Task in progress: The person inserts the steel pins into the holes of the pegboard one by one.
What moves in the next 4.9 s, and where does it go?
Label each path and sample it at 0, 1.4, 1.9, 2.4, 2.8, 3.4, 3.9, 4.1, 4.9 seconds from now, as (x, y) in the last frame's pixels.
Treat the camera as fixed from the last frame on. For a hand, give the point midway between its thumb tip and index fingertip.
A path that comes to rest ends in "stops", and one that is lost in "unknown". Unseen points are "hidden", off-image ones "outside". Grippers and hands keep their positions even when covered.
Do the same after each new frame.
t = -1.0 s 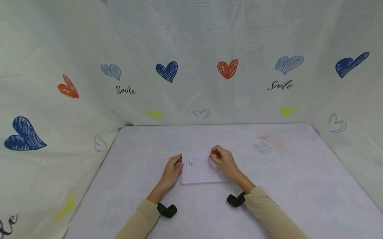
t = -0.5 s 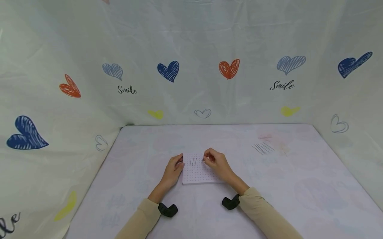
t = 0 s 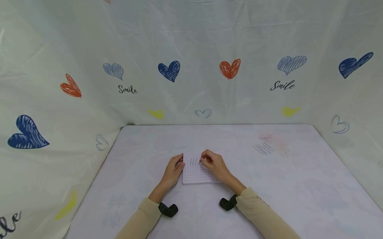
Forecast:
right hand: (199, 161) (201, 162) (211, 157) (226, 150) (237, 146) (252, 144) (257, 147) (258, 148) (258, 150)

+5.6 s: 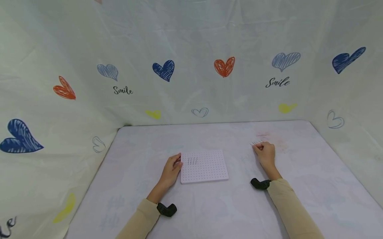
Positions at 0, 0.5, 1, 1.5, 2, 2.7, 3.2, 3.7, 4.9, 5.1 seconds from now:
thin steel pin: (254, 147) (254, 147) (257, 144) (261, 141) (259, 145) (250, 146) (239, 148) (226, 151) (202, 160) (201, 160)
right hand: (255, 148) (255, 147) (258, 144) (263, 142) (261, 144) (254, 144) (241, 146) (228, 149) (202, 158) (201, 158)

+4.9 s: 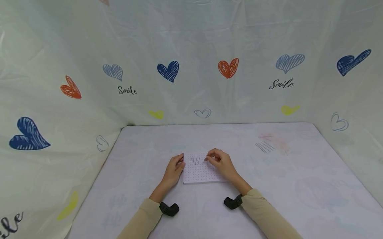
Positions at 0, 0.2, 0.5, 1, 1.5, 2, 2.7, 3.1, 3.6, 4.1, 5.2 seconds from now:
right hand: (205, 158) (204, 159) (202, 160) (200, 161) (201, 162) (212, 157) (232, 150) (244, 148) (254, 145) (259, 145) (260, 147)

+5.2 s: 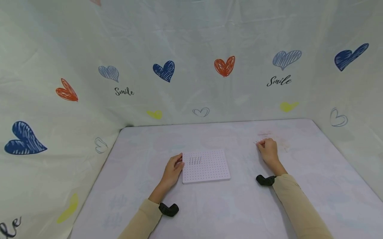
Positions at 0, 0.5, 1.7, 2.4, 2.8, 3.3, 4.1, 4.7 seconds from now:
thin steel pin: (259, 145) (259, 145) (255, 140) (252, 142) (245, 147) (235, 151) (215, 156) (207, 158)
right hand: (259, 145) (258, 146) (256, 142) (253, 142) (245, 146) (236, 148) (216, 152) (207, 155)

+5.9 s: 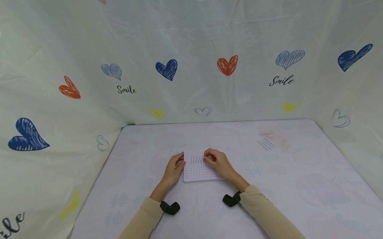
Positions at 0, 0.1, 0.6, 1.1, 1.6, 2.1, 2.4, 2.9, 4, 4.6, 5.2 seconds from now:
right hand: (202, 159) (202, 159) (207, 155) (220, 148) (234, 146) (246, 143) (253, 141) (261, 142) (262, 144) stops

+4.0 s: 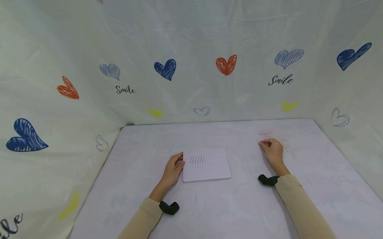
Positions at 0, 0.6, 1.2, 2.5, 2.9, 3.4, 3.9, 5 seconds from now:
thin steel pin: hidden (262, 144) (262, 143) (264, 140) (266, 141) (262, 143) (255, 145) (228, 147)
right hand: (262, 144) (261, 144) (261, 145) (266, 140) (269, 140) (264, 142) (256, 143) (229, 144)

